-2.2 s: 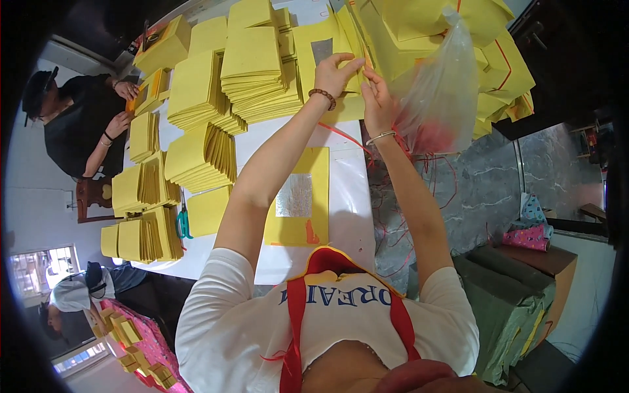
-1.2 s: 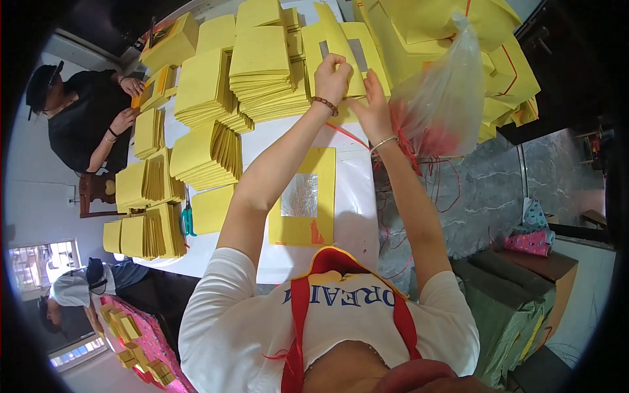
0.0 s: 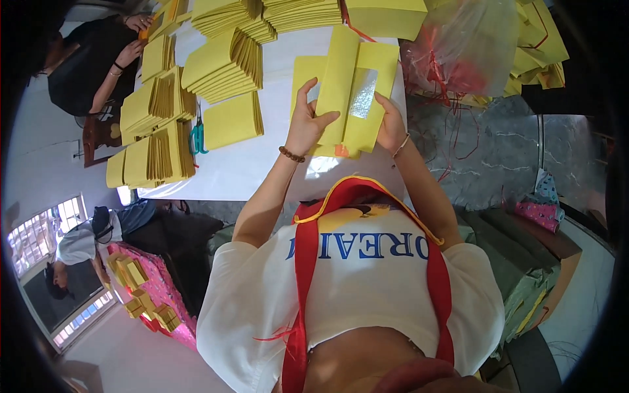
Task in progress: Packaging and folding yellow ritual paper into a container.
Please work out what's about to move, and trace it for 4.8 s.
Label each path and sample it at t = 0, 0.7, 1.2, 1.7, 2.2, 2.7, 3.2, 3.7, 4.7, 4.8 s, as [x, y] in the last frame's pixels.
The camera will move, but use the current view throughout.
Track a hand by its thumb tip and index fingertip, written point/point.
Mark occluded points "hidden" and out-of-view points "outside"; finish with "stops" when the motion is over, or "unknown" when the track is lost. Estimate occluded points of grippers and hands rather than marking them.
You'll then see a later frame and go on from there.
thin batch of yellow foil paper: [358, 93] [358, 102] [402, 96] [418, 122] [402, 127] [419, 131] [393, 122] [369, 122] [361, 102] [354, 106]
yellow foil paper with orange mark: [309, 88] [309, 88] [320, 110] [323, 107] [296, 105] [390, 127] [394, 128] [359, 137] [344, 119] [338, 122]
left hand: [338, 115]/[316, 80] [355, 113]/[356, 107] [313, 111]/[293, 91] [314, 110]/[286, 88] [284, 102]/[279, 82] [367, 118]/[365, 94] [362, 105]/[357, 94] [347, 139]/[345, 109] [321, 126]/[325, 114] [312, 126]/[315, 120]
right hand: [376, 94]/[358, 90] [386, 94]/[362, 90] [429, 103]/[415, 97] [444, 129]/[431, 124] [426, 133]/[418, 123] [436, 125]/[415, 119] [420, 131]/[415, 119] [391, 134]/[394, 117] [410, 108]/[404, 95] [421, 105]/[419, 90]

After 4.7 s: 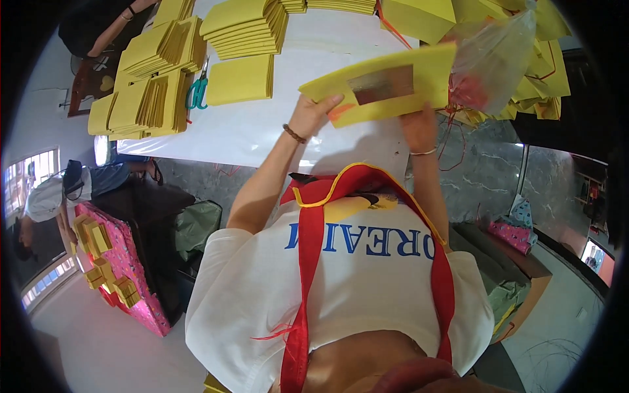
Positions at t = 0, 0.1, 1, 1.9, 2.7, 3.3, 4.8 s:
thin batch of yellow foil paper: [381, 84] [373, 86] [370, 98] [362, 99] [358, 104] [355, 99] [356, 98]
yellow foil paper with orange mark: [381, 84] [373, 86] [371, 98] [362, 99] hidden hidden hidden
left hand: [340, 97]/[345, 87] [329, 96]/[333, 91] [332, 96]/[329, 92] [320, 108]/[345, 95] [331, 121]/[330, 116] [330, 110]/[318, 87] [363, 124]/[368, 93]
right hand: [424, 101]/[420, 89] [435, 101]/[435, 88] [411, 101]/[413, 92] [383, 119]/[380, 108] [380, 135]/[381, 127] [381, 116]/[388, 101] [358, 143]/[369, 118]

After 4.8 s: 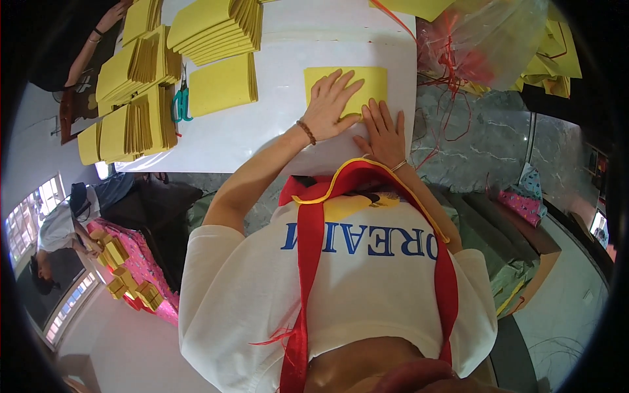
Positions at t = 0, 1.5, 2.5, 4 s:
thin batch of yellow foil paper: [348, 91] [198, 94] [216, 79] [215, 78]
thick stack of yellow foil paper: [415, 7] [415, 7] [415, 7] outside
left hand: [359, 117]/[360, 83] [212, 101]/[213, 84] [234, 102]/[233, 81] outside
right hand: [356, 135]/[365, 108] [246, 89]/[248, 69] [268, 84]/[270, 73] [452, 14]/[447, 11]

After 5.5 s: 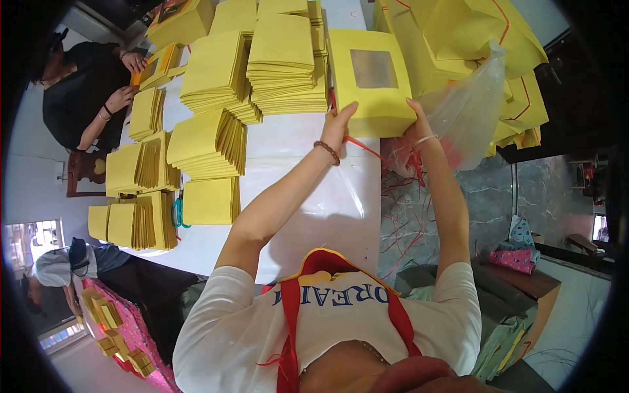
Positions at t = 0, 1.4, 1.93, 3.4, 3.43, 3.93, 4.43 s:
thick stack of yellow foil paper: [371, 79] [386, 163] [387, 164] [349, 183] [345, 184] [313, 199] [308, 220]
left hand: [355, 107]/[355, 111] [313, 90]/[312, 105] [343, 99]/[356, 110] [306, 132]/[318, 136] [301, 132]/[314, 135] [265, 124]/[285, 129] [278, 137]/[289, 138]
right hand: [410, 98]/[392, 100] [430, 196]/[414, 191] [431, 195]/[415, 190] [414, 173]/[400, 176] [410, 172]/[397, 176] [367, 213]/[356, 201] [353, 243]/[345, 224]

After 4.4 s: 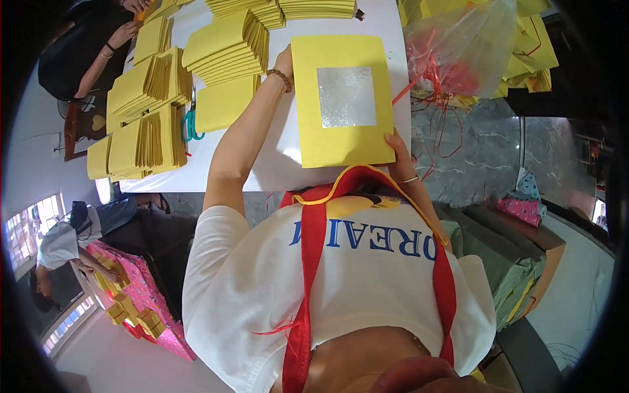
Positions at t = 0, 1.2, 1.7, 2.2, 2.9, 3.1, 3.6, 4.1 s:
thick stack of yellow foil paper: [344, 99] [328, 139] [325, 182] stops
left hand: [299, 42]/[310, 44] [296, 128]/[292, 102] [306, 169]/[307, 153] [301, 142]/[297, 144] [296, 148]/[296, 147] [296, 147]/[296, 147] [309, 174]/[314, 156] [313, 172]/[315, 156]
right hand: [387, 133]/[375, 119] [379, 143]/[373, 123] [387, 138]/[368, 130] [390, 130]/[381, 109] [395, 128]/[374, 113] [398, 127]/[369, 123] [395, 129]/[367, 130] [396, 129]/[364, 130]

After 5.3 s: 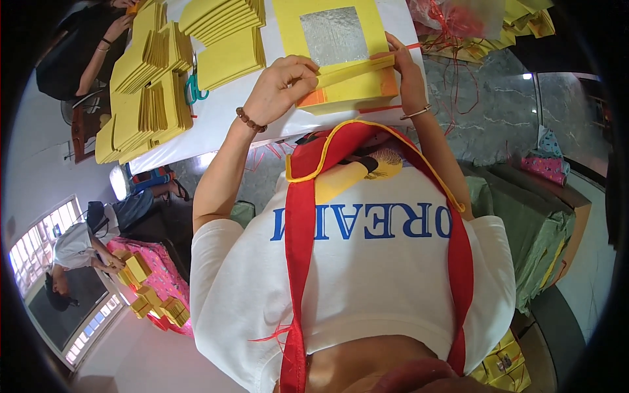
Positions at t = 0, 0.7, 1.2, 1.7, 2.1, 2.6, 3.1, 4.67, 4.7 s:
thick stack of yellow foil paper: [342, 74] [342, 74] [342, 74] [342, 74] [342, 74] [342, 74] [336, 42] stops
yellow sheets with silver square: [334, 36] [333, 29] [377, 20] [415, 8] [391, 10] [397, 8] [400, 6] [375, 10] [376, 10]
left hand: [311, 82]/[310, 84] [303, 75]/[312, 60] [341, 70]/[357, 49] [325, 64]/[317, 33] [319, 69]/[317, 44] outside outside/[339, 9] outside/[350, 14] outside/[351, 13]
right hand: [400, 49]/[385, 37] [390, 65]/[393, 38] [421, 16]/[402, 9] [438, 8]/outside [411, 7]/outside [417, 1]/outside [421, 0]/outside [400, 11]/[402, 2] [400, 10]/[403, 1]

